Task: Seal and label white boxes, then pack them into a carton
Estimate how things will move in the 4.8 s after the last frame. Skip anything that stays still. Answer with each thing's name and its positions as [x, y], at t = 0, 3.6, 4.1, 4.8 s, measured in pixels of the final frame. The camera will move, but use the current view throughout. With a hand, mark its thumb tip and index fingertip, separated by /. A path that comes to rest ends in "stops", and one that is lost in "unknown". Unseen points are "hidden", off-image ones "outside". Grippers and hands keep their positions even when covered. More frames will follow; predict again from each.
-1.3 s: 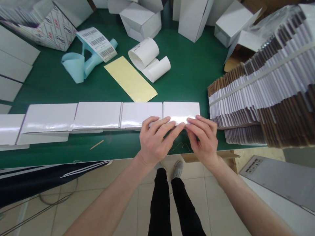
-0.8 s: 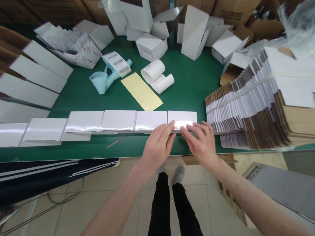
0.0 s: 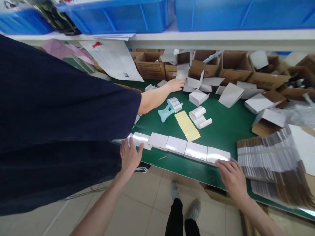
barcode label strip with blue backing: [172, 108] [171, 106] [161, 112] [120, 142]
left hand: [143, 145]/[133, 138] [132, 125]/[133, 127] [124, 125]/[128, 126] unknown
right hand: [222, 169]/[215, 163] [160, 90]/[165, 93] unknown

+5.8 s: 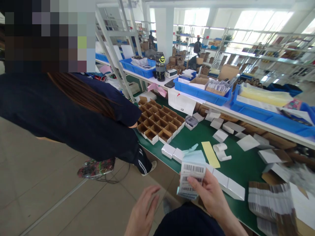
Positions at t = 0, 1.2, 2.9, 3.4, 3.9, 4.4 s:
barcode label strip with blue backing: [192, 177] outside hidden hidden [158, 234] [165, 200]
barcode sticker: hidden [154, 221] [169, 149] stops
left hand: [157, 199]/[161, 190] outside unknown
right hand: [190, 179]/[186, 169] outside/[148, 224] [169, 145]/[170, 145] [170, 146]/[171, 146] [170, 142]/[171, 141] [164, 184]/[164, 186]

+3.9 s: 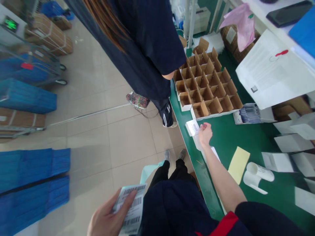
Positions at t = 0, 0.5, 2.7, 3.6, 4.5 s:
barcode label strip with blue backing: [132, 206] [146, 206] hidden outside outside
barcode sticker: hidden [159, 180] [202, 140] stops
barcode sticker: hidden hidden hidden [158, 215] [210, 152]
left hand: [137, 191]/[135, 196] [156, 199]/[149, 209] unknown
right hand: [200, 124]/[202, 123] [156, 192]/[155, 192] [205, 140]/[208, 140] outside [219, 159]/[218, 158]

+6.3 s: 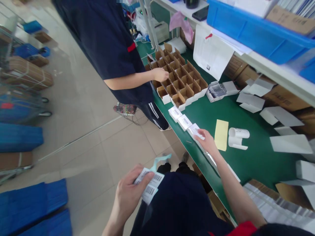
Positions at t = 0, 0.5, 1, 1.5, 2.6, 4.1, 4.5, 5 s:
barcode label strip with blue backing: [150, 183] [169, 180] [162, 175] [170, 176] [168, 179] [163, 206] [172, 209] [174, 211]
barcode sticker: hidden [174, 170] [207, 142] stops
left hand: [154, 172]/[151, 181] [174, 177]/[166, 185] [167, 172]/[160, 180] [174, 173]/[165, 181] [172, 175]/[167, 173] [167, 203]/[159, 200] [176, 206]/[168, 201] [179, 209]/[170, 205]
right hand: [194, 137]/[196, 133] [178, 170]/[176, 170] [209, 141]/[210, 142] [207, 141]/[208, 141] [212, 138]/[213, 140] [219, 157]/[220, 157] stops

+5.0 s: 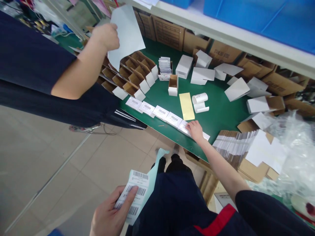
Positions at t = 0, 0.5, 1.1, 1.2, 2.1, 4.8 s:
barcode label strip with blue backing: [137, 194] [132, 194] [138, 195] [142, 193] [135, 190] [261, 104]
barcode sticker: hidden hidden [148, 188] [150, 186] [201, 135] [198, 135]
left hand: [137, 190]/[134, 191] [132, 190]/[131, 191] [138, 201]/[139, 185] [142, 198]/[145, 183] [135, 192]/[130, 190] outside/[295, 50]
right hand: [186, 127]/[187, 126] [188, 123]/[189, 124] [141, 199]/[145, 189] [146, 194]/[149, 188] [200, 134]/[201, 134] unknown

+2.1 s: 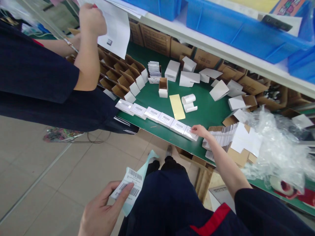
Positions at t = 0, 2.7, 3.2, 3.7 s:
barcode label strip with blue backing: [131, 186] [232, 94] [194, 76] [176, 86]
left hand: [132, 186]/[126, 187] [259, 43]/[245, 54] [174, 58]/[174, 67] [159, 90]/[156, 87]

